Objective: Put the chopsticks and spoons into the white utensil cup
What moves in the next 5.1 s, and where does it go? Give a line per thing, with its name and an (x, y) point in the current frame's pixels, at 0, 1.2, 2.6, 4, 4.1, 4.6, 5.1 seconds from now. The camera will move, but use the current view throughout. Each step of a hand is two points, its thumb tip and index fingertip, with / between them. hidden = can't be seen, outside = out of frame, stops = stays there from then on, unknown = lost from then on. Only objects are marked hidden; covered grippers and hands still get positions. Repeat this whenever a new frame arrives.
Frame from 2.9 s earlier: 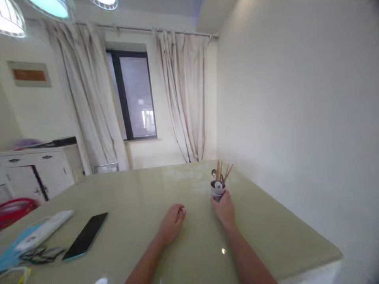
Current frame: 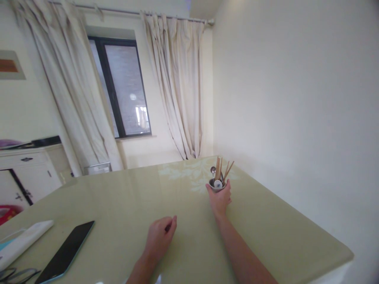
white utensil cup: (218, 190) (173, 225) stops
bunch of wooden chopsticks: (221, 171) (168, 197) (148, 180) (153, 188) stops
metal spoon: hidden (160, 210) (157, 217) stops
long metal spoon: (213, 172) hidden hidden (161, 201) stops
white ceramic spoon: (218, 185) (172, 223) (170, 217) stops
left hand: (176, 217)/(168, 234) (173, 185)/(176, 193) (143, 159)/(148, 164) (158, 176)/(158, 178) stops
right hand: (208, 182)/(227, 179) (163, 240)/(169, 209) stops

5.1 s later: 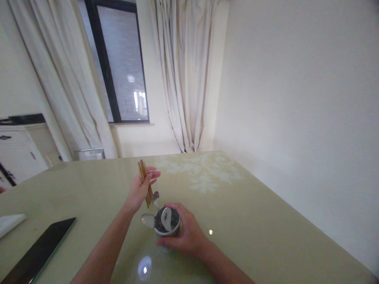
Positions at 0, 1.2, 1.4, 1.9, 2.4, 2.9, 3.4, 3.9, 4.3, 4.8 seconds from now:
white utensil cup: (168, 228) (167, 228) (167, 228) (168, 229) (168, 231) (168, 229) (168, 231) (167, 231) (174, 218) (175, 220)
bunch of wooden chopsticks: (146, 184) (149, 178) (154, 179) (151, 181) (143, 198) (171, 200) (175, 207) (175, 208) (162, 212) (162, 212)
metal spoon: (150, 222) (150, 222) (150, 221) (151, 221) (149, 221) (150, 221) (150, 223) (149, 222) (161, 206) (161, 213)
long metal spoon: (156, 200) (157, 202) (157, 201) (157, 200) (155, 199) (155, 199) (155, 200) (155, 200) (166, 190) (168, 190)
white ceramic spoon: (166, 219) (167, 219) (167, 219) (167, 217) (165, 217) (165, 216) (165, 218) (166, 218) (174, 206) (176, 208)
left hand: (154, 171)/(154, 170) (158, 184)/(157, 184) (163, 188)/(160, 188) (157, 189)/(154, 187) (130, 213)/(136, 200) (160, 214)/(163, 202) (165, 220)/(168, 201) (165, 216)/(168, 201) (150, 192)/(157, 191) (166, 210)/(165, 204)
right hand: (155, 249)/(164, 208) (156, 248)/(164, 209) (156, 249)/(164, 208) (156, 247)/(164, 208) (155, 244)/(163, 207) (153, 248)/(161, 208) (154, 247)/(162, 208) (155, 246)/(163, 209) (164, 224)/(173, 198) (164, 222)/(174, 196)

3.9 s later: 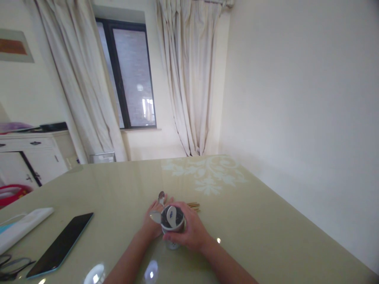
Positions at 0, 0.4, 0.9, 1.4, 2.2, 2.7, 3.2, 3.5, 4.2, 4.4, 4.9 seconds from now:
white utensil cup: (173, 226) (179, 216) (180, 217) (178, 221) stops
bunch of wooden chopsticks: (181, 209) (168, 212) stops
metal spoon: (157, 218) (167, 204) (167, 210) (157, 201) (164, 194) (166, 199) (165, 203) (155, 201) stops
long metal spoon: (162, 199) (171, 191) (174, 191) (183, 191) (202, 179) (182, 190) (181, 198) hidden hidden hidden hidden
white ceramic spoon: (172, 216) (179, 206) stops
left hand: (171, 217)/(174, 202) (158, 192)/(164, 191) (172, 208)/(170, 203) (143, 189)/(141, 186) (158, 194)/(155, 192) (158, 199)/(159, 196) (161, 198)/(162, 195) (176, 206)/(184, 198) (182, 207)/(184, 211) (182, 209)/(183, 213) (183, 212)/(187, 216)
right hand: (162, 241)/(169, 208) (170, 222)/(178, 198) (170, 220)/(179, 197) (187, 204)/(182, 190) (218, 183)/(213, 171) (195, 191)/(190, 184) (194, 193)/(185, 199) (193, 194)/(187, 204) (182, 204)/(177, 199) stops

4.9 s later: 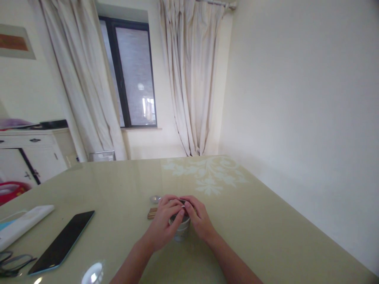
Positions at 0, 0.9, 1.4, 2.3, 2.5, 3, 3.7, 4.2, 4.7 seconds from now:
bunch of wooden chopsticks: (153, 214) (153, 214) (153, 214) (163, 205) (164, 203) (150, 203) (153, 201) stops
long metal spoon: hidden (170, 198) (170, 198) (184, 196) (169, 197) (152, 196) stops
white ceramic spoon: (183, 207) (158, 201) (163, 202) (149, 202) (138, 209) (122, 218) stops
left hand: (185, 211)/(189, 215) (155, 199)/(157, 194) (156, 202)/(160, 199) (168, 208)/(173, 202) (162, 207)/(162, 203) (149, 205)/(146, 209) stops

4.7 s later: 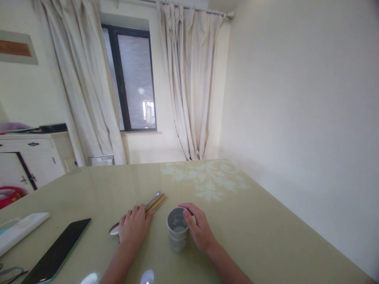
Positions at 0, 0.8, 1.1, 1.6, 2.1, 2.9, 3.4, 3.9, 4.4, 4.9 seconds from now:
wooden chopstick: hidden hidden hidden hidden hidden (152, 214) (157, 212) (184, 210) (209, 196) (186, 206)
left hand: (150, 212)/(143, 213) (149, 212)/(148, 212) (148, 213)/(149, 214) (149, 212)/(150, 215) (151, 213)/(150, 215) (139, 207)/(140, 209) (154, 213)/(153, 216) (172, 223)/(179, 217) (154, 206)/(156, 204) (152, 210)/(152, 212)
right hand: (184, 210)/(178, 208) (185, 210)/(178, 208) (184, 210)/(177, 208) (184, 211)/(177, 207) (184, 211)/(177, 208) (183, 211)/(176, 208) (185, 211)/(177, 208) (184, 215)/(179, 211) (215, 192)/(210, 192) (187, 203)/(183, 207)

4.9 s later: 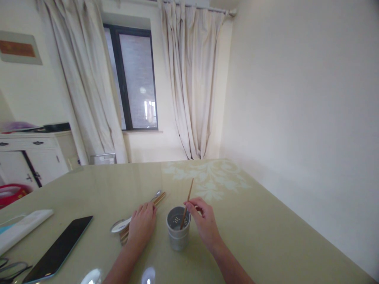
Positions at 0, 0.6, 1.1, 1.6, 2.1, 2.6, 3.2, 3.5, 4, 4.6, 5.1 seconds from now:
wooden chopstick: hidden (165, 204) (179, 202) (221, 203) (214, 213) (204, 199) (182, 203) stops
wooden chopstick: hidden hidden hidden hidden hidden (161, 212) (164, 205) (181, 207) (219, 188) (190, 202) (190, 201)
wooden chopstick: hidden hidden hidden hidden hidden hidden hidden hidden hidden (154, 210) (175, 208)
left hand: (153, 209)/(153, 211) (163, 207)/(169, 199) (168, 216)/(177, 205) (149, 210)/(149, 209) (151, 210)/(151, 212) (158, 212)/(160, 214) (163, 208)/(167, 207) (175, 220)/(182, 214) (151, 210)/(153, 208) (152, 212)/(152, 213) (171, 212)/(174, 215)
right hand: (187, 202)/(184, 206) (195, 197)/(182, 205) (194, 197)/(186, 195) (224, 188)/(225, 183) (212, 192)/(211, 184) (210, 193)/(215, 187) (193, 198)/(191, 201) (182, 205)/(181, 211) (225, 185)/(226, 183) (186, 204)/(188, 208) (187, 200)/(185, 209)

